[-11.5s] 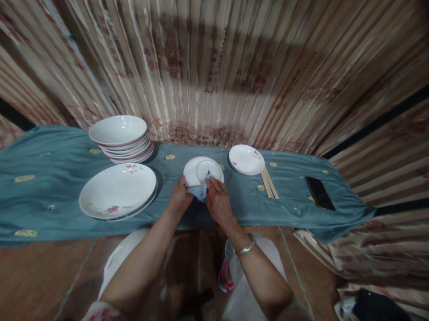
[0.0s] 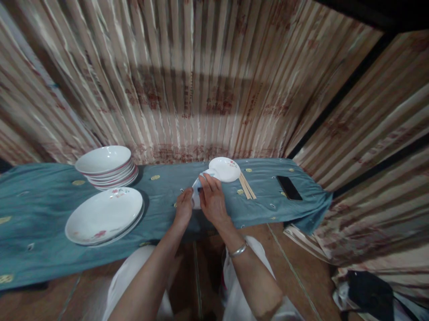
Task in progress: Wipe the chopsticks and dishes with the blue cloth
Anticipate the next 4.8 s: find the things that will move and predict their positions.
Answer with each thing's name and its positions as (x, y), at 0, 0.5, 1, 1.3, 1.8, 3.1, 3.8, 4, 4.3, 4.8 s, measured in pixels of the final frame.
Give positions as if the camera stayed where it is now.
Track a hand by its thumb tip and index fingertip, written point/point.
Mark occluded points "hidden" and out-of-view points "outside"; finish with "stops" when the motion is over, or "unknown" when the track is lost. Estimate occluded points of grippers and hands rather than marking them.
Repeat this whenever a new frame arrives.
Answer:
small white floral plate: (201, 187) (201, 192) (208, 193) (201, 194) (195, 199) (194, 204) stops
light blue cloth: (200, 188) (205, 181) (223, 178) (220, 182) (216, 190) hidden (174, 197) (172, 203) (174, 213) (186, 223)
left hand: (194, 188)/(193, 196) (202, 193)/(198, 198) (206, 204)/(203, 206) (200, 207)/(206, 202) (197, 216)/(204, 216) (173, 209)/(172, 211) (164, 206)/(172, 204) (164, 206)/(173, 203) (162, 207)/(171, 204) (170, 207)/(173, 207)
right hand: (204, 190)/(197, 176) (210, 183)/(205, 172) (225, 180)/(220, 175) (220, 183)/(216, 180) (217, 193)/(212, 188) unknown

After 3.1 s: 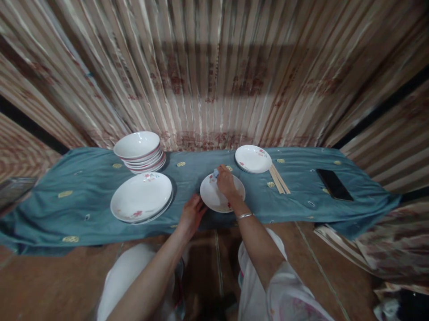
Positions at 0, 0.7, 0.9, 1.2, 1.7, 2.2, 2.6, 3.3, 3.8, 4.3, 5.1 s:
light blue cloth: hidden (200, 184) (198, 189) (201, 200) (213, 212) (235, 208) (242, 195) (240, 182) (232, 177) (223, 176) (253, 198)
left hand: (200, 196)/(200, 198) (191, 193)/(198, 190) (191, 192)/(199, 190) (189, 193)/(197, 191) (197, 194)/(199, 194) (201, 195)/(199, 195) (203, 195)/(204, 191) (205, 195)/(204, 192) stops

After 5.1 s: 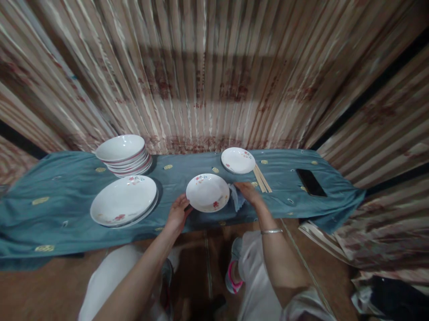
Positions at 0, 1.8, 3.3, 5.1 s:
small white floral plate: (208, 193) (238, 159) stops
light blue cloth: (237, 198) (248, 179) (241, 179) hidden
left hand: (191, 198)/(189, 195) (225, 162)/(222, 158) (226, 166)/(220, 158) (106, 216)/(94, 208)
right hand: (233, 183)/(235, 192) (253, 166)/(249, 174) (246, 168)/(247, 165) unknown

